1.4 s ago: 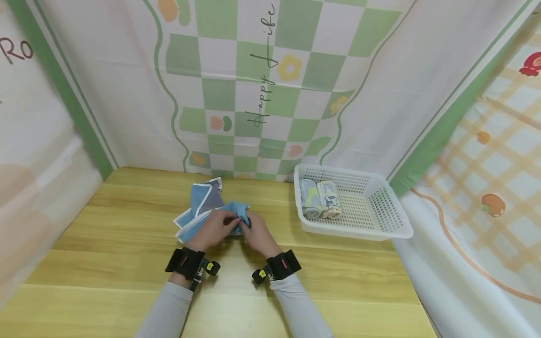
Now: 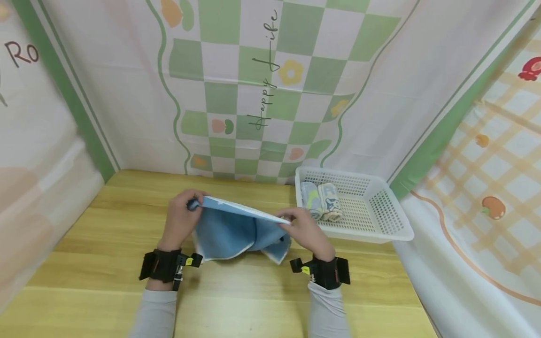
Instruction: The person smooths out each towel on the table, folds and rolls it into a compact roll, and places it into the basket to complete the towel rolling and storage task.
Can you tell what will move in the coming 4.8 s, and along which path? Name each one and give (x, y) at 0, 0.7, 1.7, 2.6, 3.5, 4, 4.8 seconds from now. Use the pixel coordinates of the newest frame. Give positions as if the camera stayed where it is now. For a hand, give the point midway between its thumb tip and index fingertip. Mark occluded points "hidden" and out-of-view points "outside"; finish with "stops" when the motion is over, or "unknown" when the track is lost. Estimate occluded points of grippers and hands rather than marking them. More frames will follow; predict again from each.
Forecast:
blue towel with white edging: (241, 230) (246, 241) (244, 277) (255, 279) (251, 282) (254, 268) (258, 250)
left hand: (210, 205) (196, 213) unknown
right hand: (284, 223) (301, 260) (300, 312) (324, 250) (328, 258) (341, 243) (344, 259)

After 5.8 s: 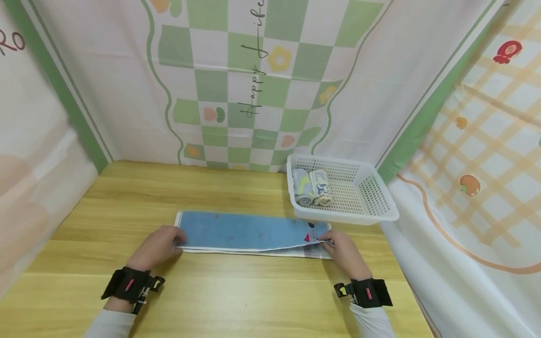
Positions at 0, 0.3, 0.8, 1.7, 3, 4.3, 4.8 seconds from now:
blue towel with white edging: (253, 234) (252, 234) (253, 234) (280, 238) (294, 242) (280, 240) (262, 241)
left hand: (191, 250) (192, 251) (212, 225) (233, 224) (241, 228) (273, 214) (274, 219)
right hand: (330, 247) (329, 253) (318, 234) (351, 243) (383, 238) (314, 197) (269, 216)

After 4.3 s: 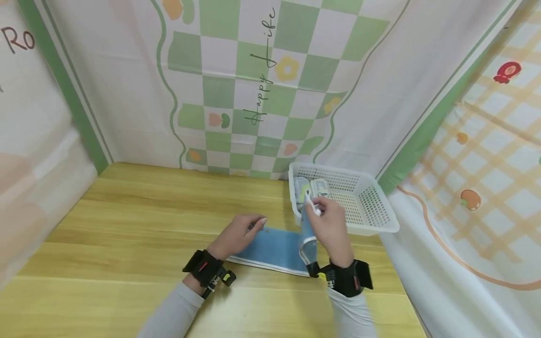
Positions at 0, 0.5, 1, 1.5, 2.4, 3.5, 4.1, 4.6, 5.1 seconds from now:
blue towel with white edging: (281, 249) (264, 249) (269, 247) (259, 244) (258, 239) (259, 232) (259, 231) (260, 219) (261, 221)
left hand: (276, 222) (276, 227) (262, 233) (236, 234) (256, 229) (263, 237) (261, 234) (264, 255) (259, 247)
right hand: (317, 206) (272, 223) (265, 236) (283, 245) (280, 259) (269, 259) (270, 268) (267, 254) (270, 250)

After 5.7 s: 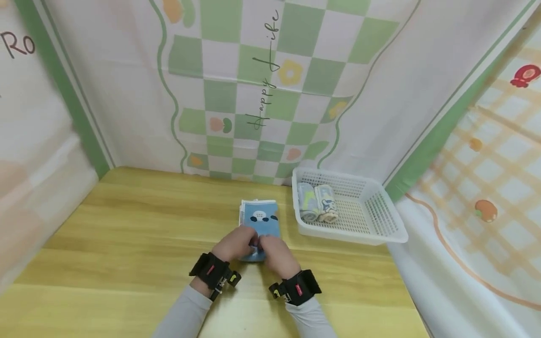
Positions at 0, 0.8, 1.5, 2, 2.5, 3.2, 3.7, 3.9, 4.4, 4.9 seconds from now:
blue towel with white edging: (260, 226) (263, 227) (266, 231) (261, 231) (261, 232) (258, 234) (261, 236) (260, 241) (262, 240) (263, 249)
left hand: (262, 251) (266, 245) (270, 243) (271, 243) (266, 243) (267, 239) (266, 245) (266, 244) (269, 235) (271, 245)
right hand: (274, 255) (276, 248) (272, 243) (278, 249) (274, 240) (273, 243) (271, 240) (270, 240) (275, 242) (275, 240)

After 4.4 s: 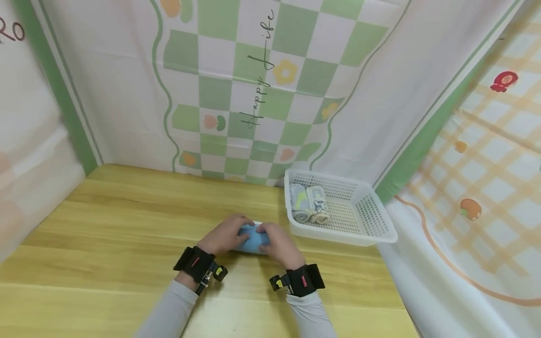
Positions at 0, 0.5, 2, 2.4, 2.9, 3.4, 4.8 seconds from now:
blue towel with white edging: (253, 238) (254, 248) (251, 243) (261, 230) (297, 213) (333, 206) (338, 201)
left hand: (261, 234) (263, 244) (257, 249) (267, 235) (302, 207) (313, 219) (311, 229)
right hand: (266, 241) (267, 239) (263, 250) (271, 239) (311, 221) (353, 213) (354, 206)

